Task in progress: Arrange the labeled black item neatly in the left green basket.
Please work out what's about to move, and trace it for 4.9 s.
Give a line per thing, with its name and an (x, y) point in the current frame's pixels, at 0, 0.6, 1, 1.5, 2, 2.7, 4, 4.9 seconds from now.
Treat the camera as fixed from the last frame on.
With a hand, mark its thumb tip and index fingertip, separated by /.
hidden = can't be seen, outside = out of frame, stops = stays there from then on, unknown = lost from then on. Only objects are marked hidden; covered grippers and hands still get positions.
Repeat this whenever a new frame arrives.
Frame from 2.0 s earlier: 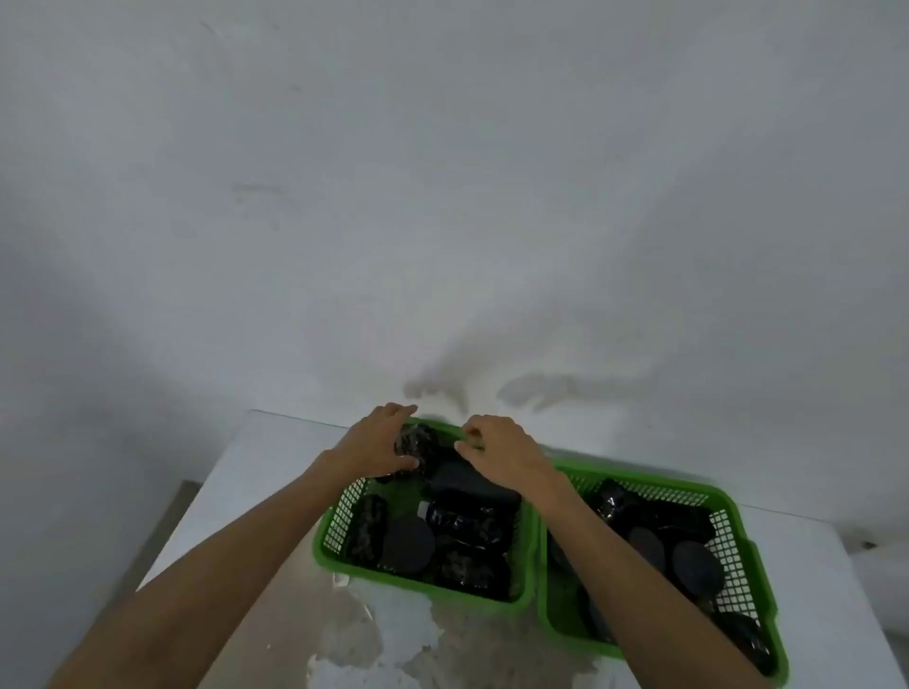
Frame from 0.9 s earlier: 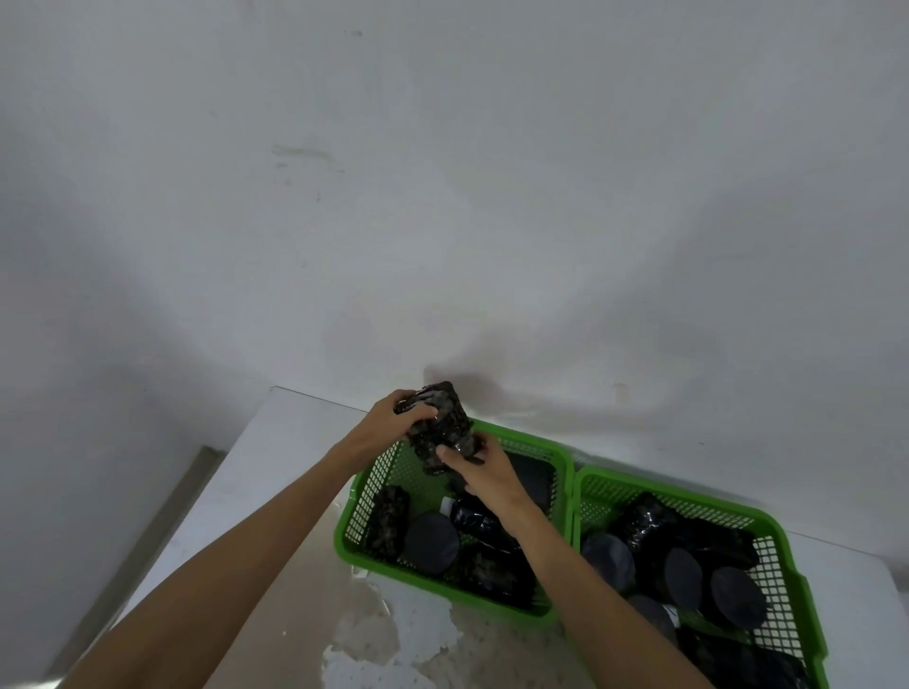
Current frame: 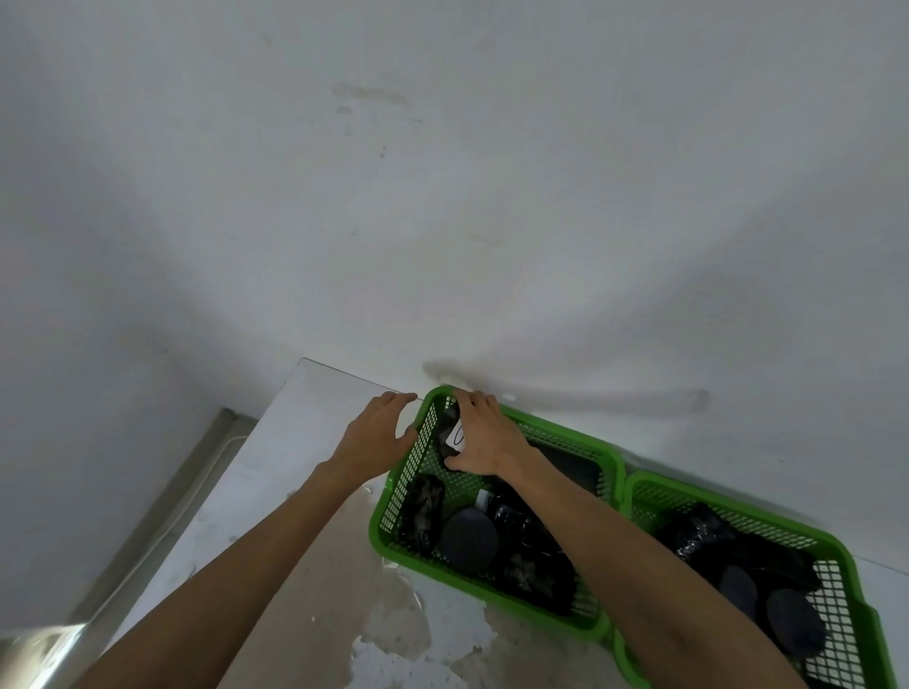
left hand: (416, 424)/(414, 393) (433, 484)/(433, 470) (429, 513)/(431, 471) (435, 502)/(433, 476) (425, 531)/(422, 489) (409, 512)/(402, 457) (485, 557)/(479, 506) (438, 513)/(440, 489)
right hand: (445, 464)/(457, 392) (466, 452)/(486, 400) (515, 492)/(530, 452) (486, 485)/(488, 491) (435, 490)/(430, 490) (430, 511)/(434, 509) (497, 497)/(486, 525) (478, 528)/(483, 509)

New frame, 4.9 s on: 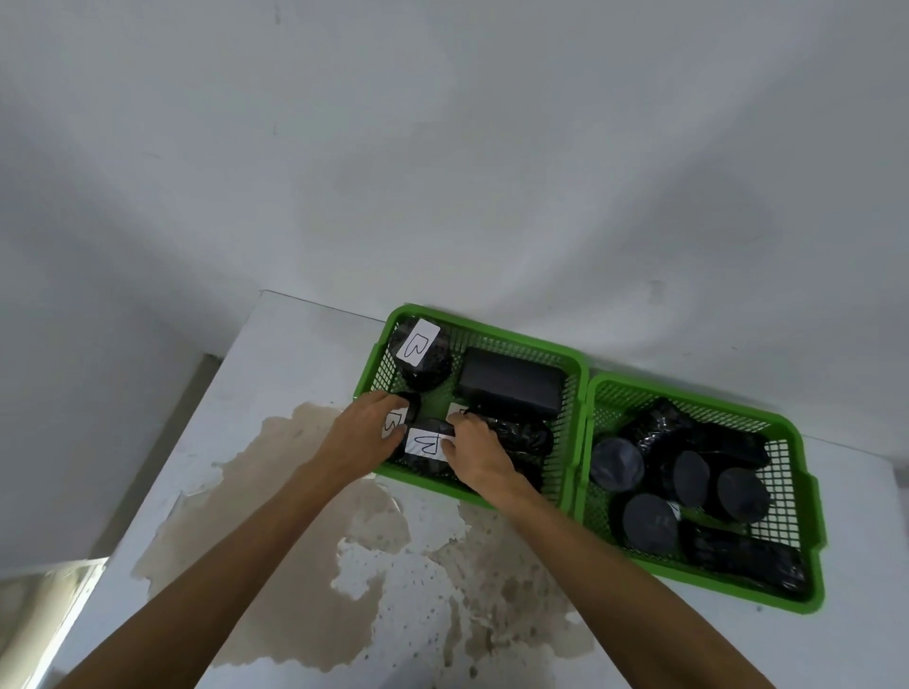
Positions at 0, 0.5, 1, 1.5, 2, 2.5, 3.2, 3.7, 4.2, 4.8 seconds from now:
round black container labeled B: (428, 446) (438, 449) (450, 452) stops
black bottle with white cap labeled B: (513, 432) (521, 432) (540, 410) (547, 395) (500, 432) (513, 431) stops
large flat black box labeled B: (511, 382) (511, 382) (511, 382) (511, 382) (511, 382) (520, 380) (533, 357) (529, 339) (526, 364) (505, 369)
left hand: (403, 424)/(405, 402) (488, 445)/(499, 405) (515, 432)/(516, 400) (509, 444)/(519, 405) (461, 409)/(462, 379) (497, 379)/(462, 370) (520, 343)/(489, 328) (500, 334)/(475, 293) (497, 326)/(494, 325) (487, 362)/(464, 342)
right hand: (446, 436)/(451, 420) (544, 410)/(536, 396) (566, 414)/(588, 397) (524, 411)/(545, 381) (513, 448)/(508, 409) (549, 409)/(549, 390) (523, 407)/(555, 357) (541, 374)/(551, 334) (539, 357)/(551, 336) (515, 408)/(520, 342)

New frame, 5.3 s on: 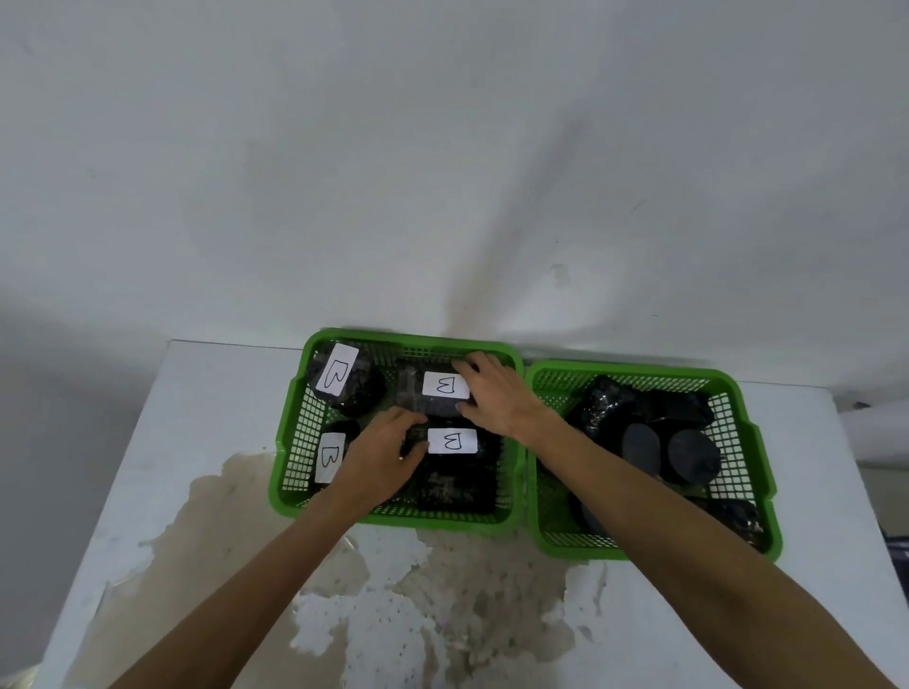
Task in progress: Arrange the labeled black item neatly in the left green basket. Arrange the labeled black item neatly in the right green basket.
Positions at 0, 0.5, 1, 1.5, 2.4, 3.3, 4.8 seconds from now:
black bottle with white cap labeled B: (454, 442) (454, 442) (454, 442) (454, 442) (454, 442) (474, 443) (459, 445)
black wrapped packet labeled B: (456, 487) (464, 490) (452, 485) (480, 488) (458, 481) (481, 504) (481, 504)
round black container labeled A: (569, 452) (569, 452) (569, 452) (569, 452) (569, 452) hidden (591, 467)
left hand: (426, 442)/(425, 417) (451, 506)/(439, 468) (456, 499)/(437, 447) (472, 512)/(482, 469) (428, 480)/(416, 449) (475, 453)/(467, 428) (621, 516)/(581, 434)
right hand: (460, 407)/(457, 360) (500, 461)/(494, 439) (498, 464)/(495, 448) (476, 452)/(470, 461) (477, 507)/(469, 450) (508, 455)/(503, 434) (605, 485)/(605, 435)

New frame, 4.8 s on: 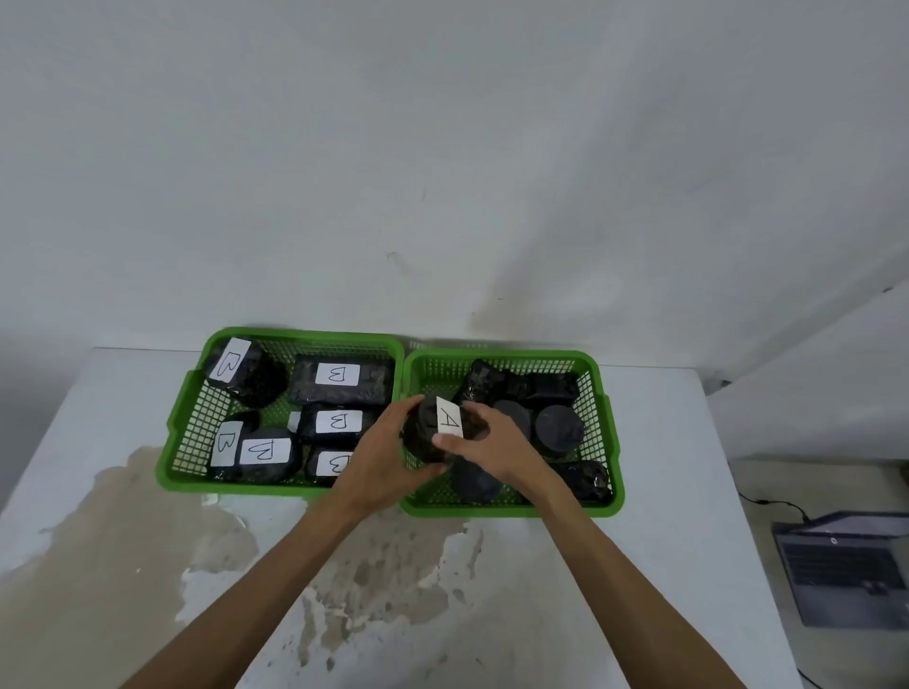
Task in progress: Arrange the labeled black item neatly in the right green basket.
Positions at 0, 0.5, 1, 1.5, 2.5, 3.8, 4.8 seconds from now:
round black container labeled A: (476, 480) (476, 480) (476, 480) (492, 470) (500, 444) (477, 467) (476, 478)
left hand: (450, 463)/(423, 396) (408, 463)/(397, 410) (422, 472)/(421, 427) (499, 483)/(481, 449) (483, 458)/(488, 416) (449, 448)/(438, 436) (458, 444)/(449, 419)
right hand: (432, 435)/(459, 403) (430, 461)/(444, 408) (444, 449)/(456, 405) (523, 464)/(529, 447) (515, 418)/(505, 445) (472, 495)/(486, 443) (494, 438)/(514, 391)

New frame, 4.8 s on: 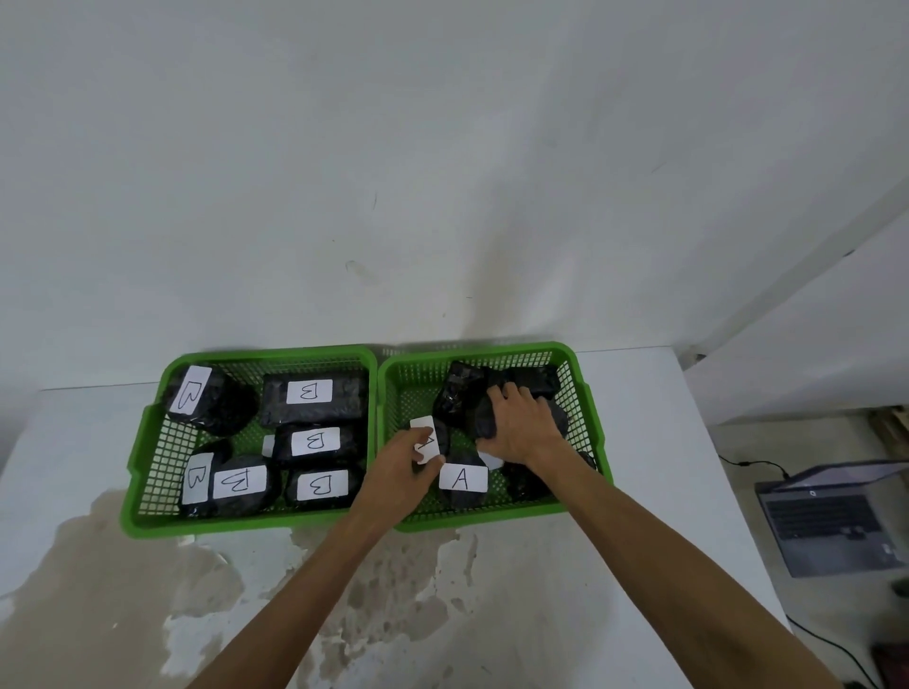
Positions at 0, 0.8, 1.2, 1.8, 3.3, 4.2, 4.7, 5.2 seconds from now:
round black container labeled A: (490, 420) (491, 385) (482, 391) (488, 424) (490, 439) stops
glossy black packet labeled A: (459, 391) (459, 391) (459, 391) (459, 391) (457, 372) (454, 379) (430, 398) (432, 400)
left hand: (440, 453)/(429, 427) (472, 393)/(462, 376) (459, 378)/(457, 367) (457, 396)/(455, 389) (475, 386)/(446, 372) (432, 381)/(430, 368) (395, 381)/(389, 355) (426, 394)/(421, 366)
right hand: (477, 441)/(493, 390) (505, 410)/(507, 362) (503, 405)/(508, 384) (470, 447)/(499, 405) (512, 393)/(518, 391) (466, 393)/(481, 351) (439, 411)/(450, 378) (457, 398)/(463, 371)

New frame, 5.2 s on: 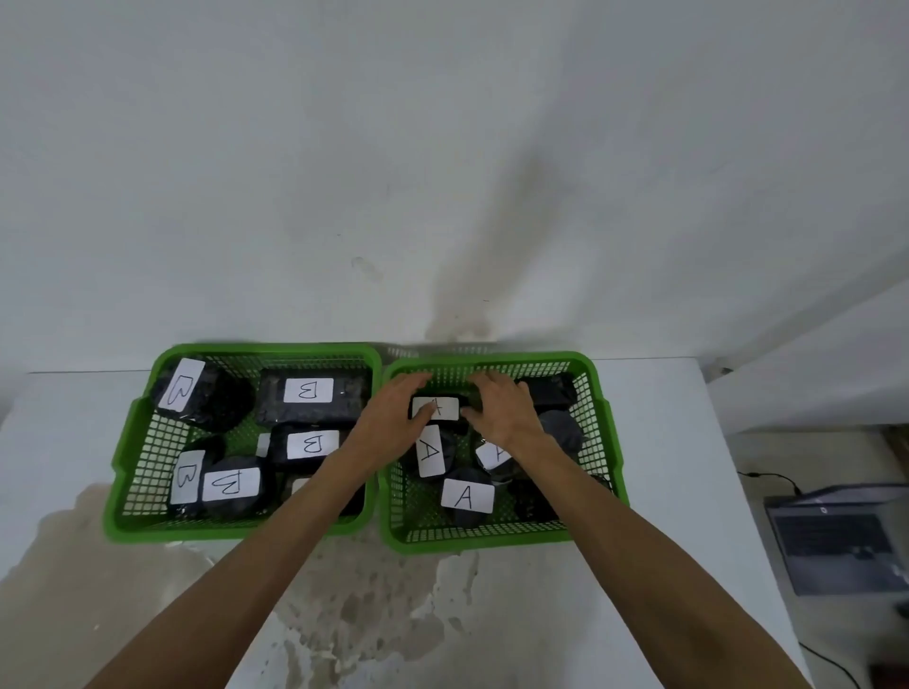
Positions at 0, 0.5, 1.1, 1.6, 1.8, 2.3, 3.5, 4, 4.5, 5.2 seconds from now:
glossy black packet labeled A: (439, 409) (448, 412) (455, 412) (447, 432) stops
black rectangular box labeled A: (544, 391) (532, 388) (529, 370) (499, 372) (486, 359) (500, 375) (509, 400) stops
round black container labeled A: (560, 432) (560, 432) (560, 432) (560, 432) (560, 432) (560, 432) (550, 438) (550, 372) (548, 383) (561, 416)
left hand: (433, 402)/(428, 371) (455, 417)/(451, 389) (469, 420)/(463, 384) (486, 409)/(469, 355) (468, 398)/(448, 345) (487, 406)/(469, 365) (476, 404)/(469, 371) (501, 356)/(501, 355) (502, 332)/(520, 321) (572, 361)/(559, 338)
right hand: (465, 405)/(472, 376) (495, 413)/(507, 379) (509, 379)/(525, 377) (532, 362)/(532, 365) (534, 349)/(526, 336) (526, 351)/(531, 345) (538, 466)/(555, 402) (535, 389)/(573, 324) (544, 423)/(561, 332) (528, 440)/(580, 349)

